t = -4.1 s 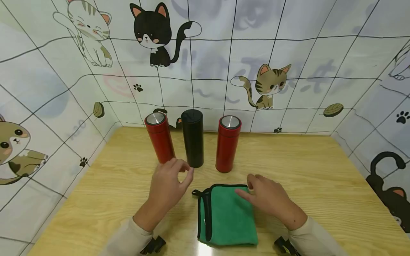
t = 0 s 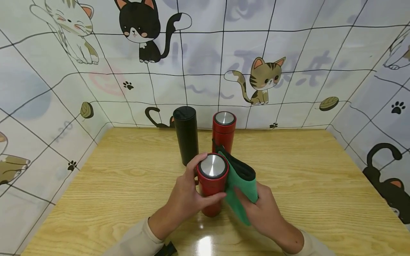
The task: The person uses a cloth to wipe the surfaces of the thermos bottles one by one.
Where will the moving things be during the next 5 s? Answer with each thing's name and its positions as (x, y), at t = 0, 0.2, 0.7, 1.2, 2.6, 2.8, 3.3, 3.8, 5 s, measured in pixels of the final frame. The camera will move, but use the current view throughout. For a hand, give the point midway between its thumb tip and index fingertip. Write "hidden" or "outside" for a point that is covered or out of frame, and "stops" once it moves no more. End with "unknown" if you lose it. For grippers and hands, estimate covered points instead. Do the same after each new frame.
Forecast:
red thermos with silver top: (212, 186) (212, 186) (210, 186) (210, 186) (206, 188) (207, 187) (211, 187) (212, 188) (193, 185)
green cloth with black trim: (240, 186) (240, 185) (236, 193) (238, 188) (234, 196) (235, 195) (239, 188) (237, 192) (242, 191)
right hand: (234, 184) (235, 184) (229, 186) (233, 187) (228, 191) (229, 190) (233, 186) (230, 186) (240, 185)

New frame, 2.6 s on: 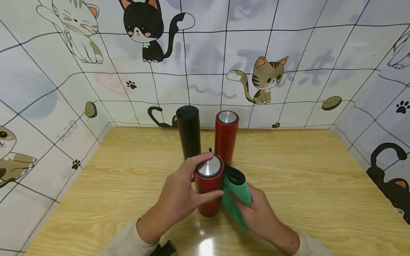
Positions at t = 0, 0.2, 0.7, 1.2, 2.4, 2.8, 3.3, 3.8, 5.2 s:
red thermos with silver top: (209, 186) (209, 185) (213, 185) (214, 186) (196, 183) (189, 187) (190, 185) (213, 192) (164, 152)
green cloth with black trim: (236, 194) (237, 194) (242, 187) (239, 191) (244, 189) (237, 181) (240, 185) hidden (231, 203)
left hand: (219, 175) (219, 173) (220, 176) (222, 178) (219, 177) (218, 178) (218, 177) (226, 186) (168, 140)
right hand: (230, 189) (231, 188) (236, 184) (233, 184) (243, 183) (238, 180) (240, 181) unknown

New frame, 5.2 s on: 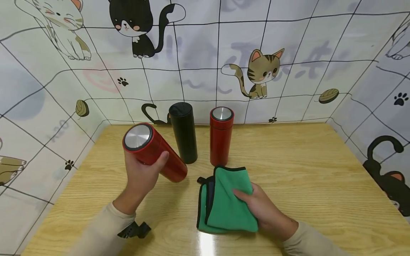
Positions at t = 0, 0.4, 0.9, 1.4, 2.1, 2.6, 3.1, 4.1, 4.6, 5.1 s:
red thermos with silver top: (155, 153) (147, 138) stops
black thermos: (184, 133) (184, 133) (184, 133) (184, 133) (185, 132) (183, 147) (201, 177) (212, 188) stops
green cloth with black trim: (227, 201) (231, 200) (231, 200) (231, 200) (230, 201) (232, 200) (235, 184) (236, 185) (238, 181) (237, 186)
left hand: (160, 140) (149, 124) (147, 121) (142, 119) (184, 113) (187, 130) (205, 162) (218, 175) stops
right hand: (233, 187) (239, 185) (239, 184) (238, 188) (238, 189) (239, 188) (238, 178) (229, 186) stops

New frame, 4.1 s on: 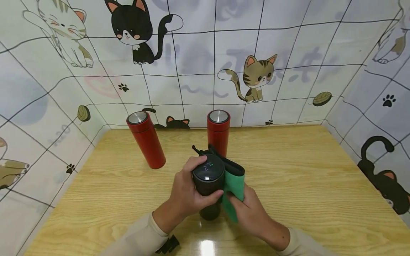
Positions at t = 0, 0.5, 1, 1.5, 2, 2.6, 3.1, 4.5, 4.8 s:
black thermos: (209, 187) (209, 187) (208, 186) (206, 184) (205, 185) (205, 185) (207, 185) (206, 186) (202, 176)
right hand: (226, 185) (228, 183) (227, 184) (225, 186) (224, 187) (226, 186) (228, 188) (226, 186) (232, 177)

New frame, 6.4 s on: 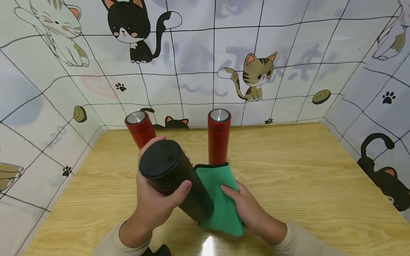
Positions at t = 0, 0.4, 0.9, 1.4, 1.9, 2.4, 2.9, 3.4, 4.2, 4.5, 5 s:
black thermos: (177, 181) (179, 178) (180, 156) (181, 138) (179, 135) stops
red thermos with silver top: (218, 138) (218, 138) (218, 138) (218, 138) (218, 138) (221, 137) (219, 149) (215, 170) (215, 174) (215, 173) (218, 175)
green cloth with black trim: (221, 198) (218, 204) (220, 205) (240, 198) (246, 192) (259, 175) (248, 160) (241, 174) (242, 179) (237, 184) (244, 170)
left hand: (183, 158) (177, 160) (180, 136) (183, 118) (178, 114) (220, 125) (222, 137) (219, 157) (219, 165) (219, 165) (224, 165)
right hand: (218, 184) (219, 184) (231, 186) (252, 180) (259, 175) (271, 160) (254, 153) (237, 174) (234, 180) (229, 182) (236, 171)

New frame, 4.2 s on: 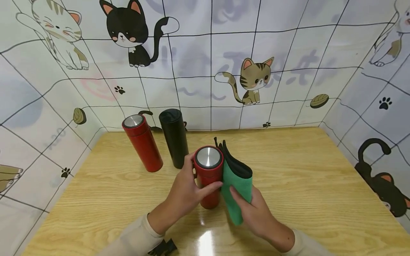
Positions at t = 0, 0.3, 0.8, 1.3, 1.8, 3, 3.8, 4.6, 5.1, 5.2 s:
red thermos with silver top: (209, 177) (209, 177) (212, 178) (212, 197) (213, 180) (210, 181) (214, 182) (210, 180) (209, 177) (209, 175)
green cloth with black trim: (236, 182) (232, 187) (238, 174) (216, 155) (229, 164) (234, 193) (236, 190) (233, 192) (235, 189) (236, 189)
right hand: (228, 184) (224, 186) (230, 175) (212, 165) (225, 159) (226, 180) (228, 176) (226, 179) (231, 180) (231, 181)

